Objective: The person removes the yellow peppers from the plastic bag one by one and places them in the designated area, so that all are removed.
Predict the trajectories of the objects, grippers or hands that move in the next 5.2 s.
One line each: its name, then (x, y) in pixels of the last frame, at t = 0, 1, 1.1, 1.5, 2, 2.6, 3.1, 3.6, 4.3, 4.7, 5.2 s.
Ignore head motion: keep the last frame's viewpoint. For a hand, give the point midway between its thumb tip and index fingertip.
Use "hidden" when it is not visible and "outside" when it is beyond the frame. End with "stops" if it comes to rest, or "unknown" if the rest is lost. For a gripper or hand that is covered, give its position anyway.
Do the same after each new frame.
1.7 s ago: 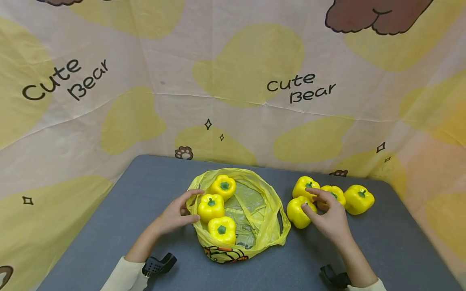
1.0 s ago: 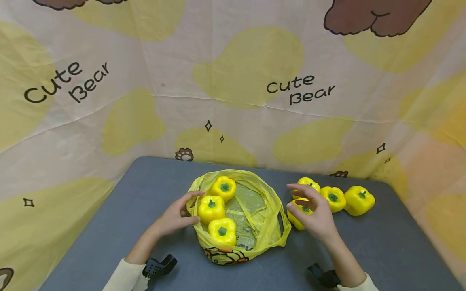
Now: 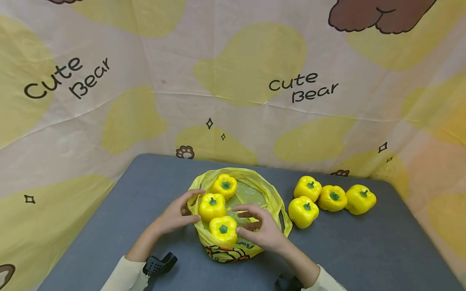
yellow bell pepper: (223, 230) (223, 231) (223, 231) (223, 230) (226, 228) (241, 220) (264, 212) (295, 206) (334, 204) (339, 211) (336, 217)
right hand: (232, 220) (222, 227) (222, 228) (222, 227) (226, 223) (241, 217) (266, 209) (300, 201) (340, 200) (345, 206) (341, 210)

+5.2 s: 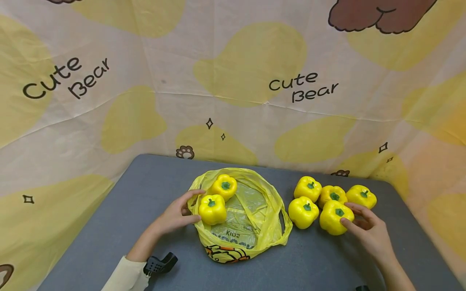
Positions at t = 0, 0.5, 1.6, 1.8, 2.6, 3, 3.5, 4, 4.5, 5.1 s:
right hand: (342, 211) (338, 212) (342, 211) (348, 208) (322, 200) (283, 198) (240, 202) (218, 205) (213, 205) (218, 205)

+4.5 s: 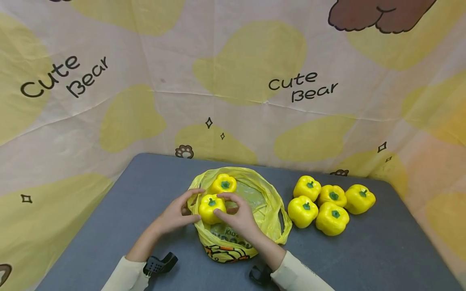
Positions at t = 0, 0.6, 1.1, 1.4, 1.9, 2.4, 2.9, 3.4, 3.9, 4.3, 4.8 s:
yellow bell pepper: (212, 209) (215, 209) (219, 211) (229, 208) (252, 200) (285, 194) (330, 190) (366, 203) (370, 216) (366, 221) (363, 222)
right hand: (212, 204) (217, 205) (222, 205) (232, 203) (257, 196) (292, 191) (339, 189) (376, 202) (379, 213) (375, 217) (370, 218)

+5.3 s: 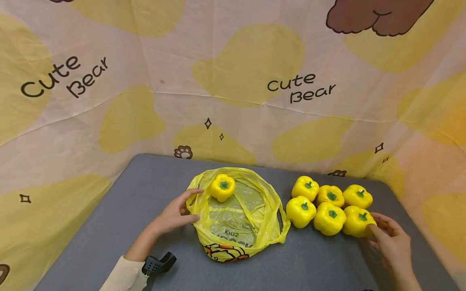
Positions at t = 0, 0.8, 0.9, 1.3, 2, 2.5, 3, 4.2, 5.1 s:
right hand: (366, 217) (371, 210) (373, 208) (362, 200) (309, 179) (264, 172) (232, 174) (219, 184) (224, 187)

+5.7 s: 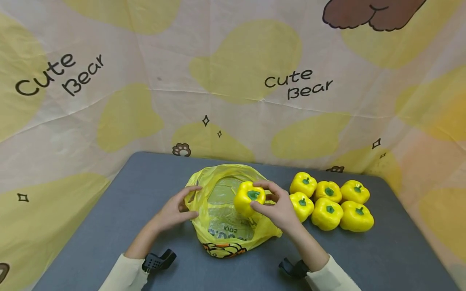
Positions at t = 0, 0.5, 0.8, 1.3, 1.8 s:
yellow bell pepper: (249, 200) (285, 214) (298, 229) (296, 234) (294, 238)
right hand: (250, 195) (286, 212) (299, 225) (296, 231) (293, 235)

